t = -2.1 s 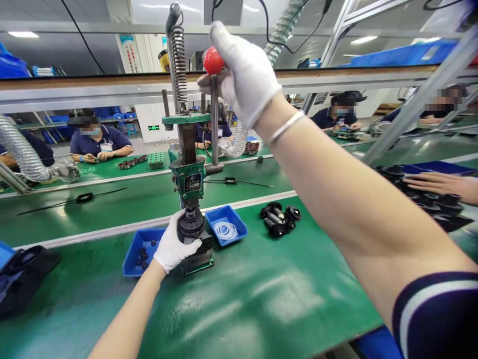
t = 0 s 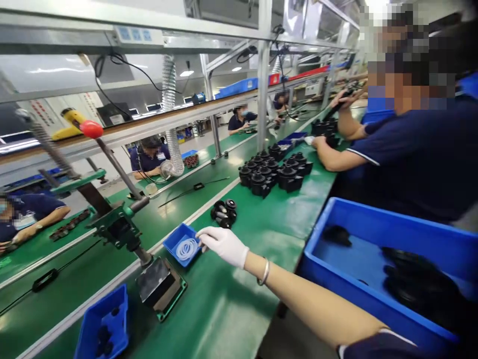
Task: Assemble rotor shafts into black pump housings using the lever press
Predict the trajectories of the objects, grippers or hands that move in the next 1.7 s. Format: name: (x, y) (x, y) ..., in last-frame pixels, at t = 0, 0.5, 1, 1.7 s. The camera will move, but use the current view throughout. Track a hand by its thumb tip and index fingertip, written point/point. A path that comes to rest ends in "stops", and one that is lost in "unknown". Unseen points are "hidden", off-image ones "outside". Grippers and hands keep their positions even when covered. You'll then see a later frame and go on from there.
black rotor shaft: hidden (192, 285) (196, 307) (192, 312)
right hand: (203, 236)/(197, 239) (195, 296)/(187, 273) (189, 322)/(180, 306) (190, 340)/(173, 316)

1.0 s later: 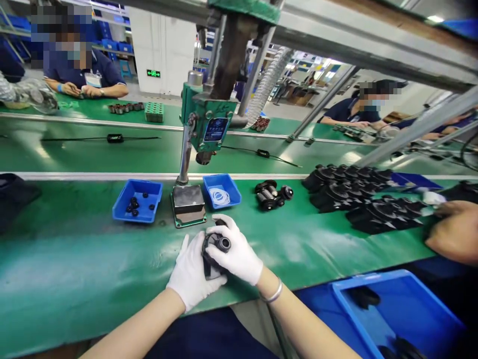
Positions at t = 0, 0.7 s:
right hand: (210, 248)/(208, 233) (207, 259)/(203, 236)

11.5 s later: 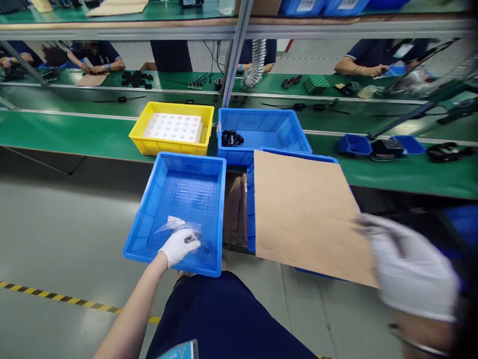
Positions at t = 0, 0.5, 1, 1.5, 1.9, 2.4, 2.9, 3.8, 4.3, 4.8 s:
clear plastic bag of small dark parts: (184, 234) (180, 243) (176, 249) (179, 246) (180, 242) (184, 237) (185, 236) (192, 241) stops
left hand: (200, 242)/(196, 247) (145, 265)/(175, 246) (189, 257)/(202, 248) (191, 240)/(202, 226) (192, 237)/(196, 233) (199, 235)/(200, 228) (197, 232)/(199, 225) (204, 236)/(208, 227) (206, 238)/(210, 229) (202, 240)/(209, 231)
right hand: (366, 226)/(359, 215) (213, 216)/(197, 217) (208, 217)/(195, 219) (209, 226)/(203, 228) (207, 233)/(198, 227) (209, 235)/(202, 221) (208, 249)/(203, 220) (215, 240)/(212, 222) (215, 238)/(207, 226) (202, 250)/(204, 228)

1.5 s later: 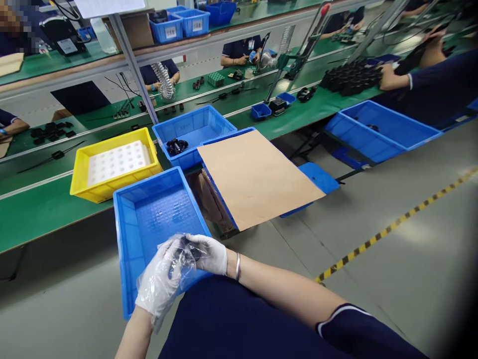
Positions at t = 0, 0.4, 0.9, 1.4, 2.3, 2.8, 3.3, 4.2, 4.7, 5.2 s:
clear plastic bag of small dark parts: (170, 272) (169, 268) (169, 261) (171, 259) (182, 259) (181, 261) (181, 261) (186, 267) stops
left hand: (179, 259)/(183, 240) (178, 255)/(181, 249) (184, 250)/(182, 242) (180, 248)/(181, 241) (189, 247)/(190, 236) (191, 248)/(191, 237) (189, 252)/(193, 239) (189, 254)/(197, 243) (201, 268)/(201, 256) (195, 264)/(191, 250)
right hand: (188, 236)/(184, 241) (188, 243)/(178, 243) (188, 245)/(179, 236) (193, 257)/(180, 234) (201, 244)/(190, 230) (199, 242)/(187, 237) (193, 261)/(185, 240) (208, 252)/(204, 250) (201, 251)/(206, 245) (201, 246)/(209, 240)

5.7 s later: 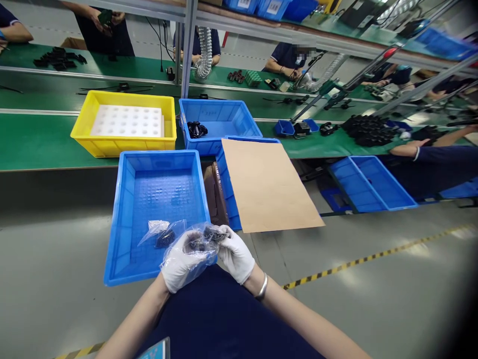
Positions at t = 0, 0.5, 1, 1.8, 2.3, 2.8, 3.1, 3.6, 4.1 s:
left hand: (211, 252)/(203, 235) (196, 245)/(196, 236) (211, 247)/(206, 241) (195, 237)/(199, 238) (206, 238)/(207, 231) (202, 236)/(202, 228) (202, 237)/(200, 236) (199, 239)/(197, 239) (199, 240)/(198, 232)
right hand: (218, 239)/(223, 234) (220, 240)/(225, 235) (217, 238)/(220, 231) (218, 239)/(224, 235) (220, 245)/(222, 236) (221, 246)/(211, 221) (216, 235)/(208, 223) (212, 236)/(209, 225) (215, 243)/(206, 220)

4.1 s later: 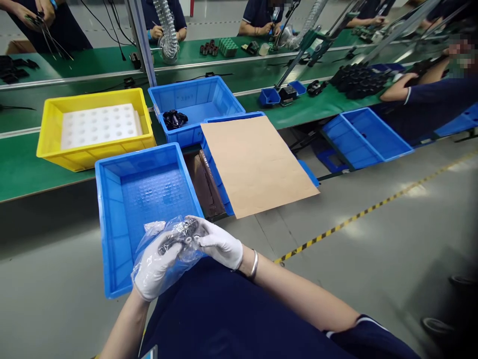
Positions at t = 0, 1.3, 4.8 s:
brown cardboard sheet: (255, 163) (255, 163) (276, 164)
large shallow blue tray: (249, 166) (249, 166) (285, 168)
clear plastic bag of small dark parts: (170, 248) (177, 234) (178, 239)
left hand: (183, 242)/(183, 233) (149, 248)/(153, 241) (243, 186)/(241, 187)
right hand: (196, 244)/(188, 219) (199, 232)/(197, 217) (305, 170)/(303, 169)

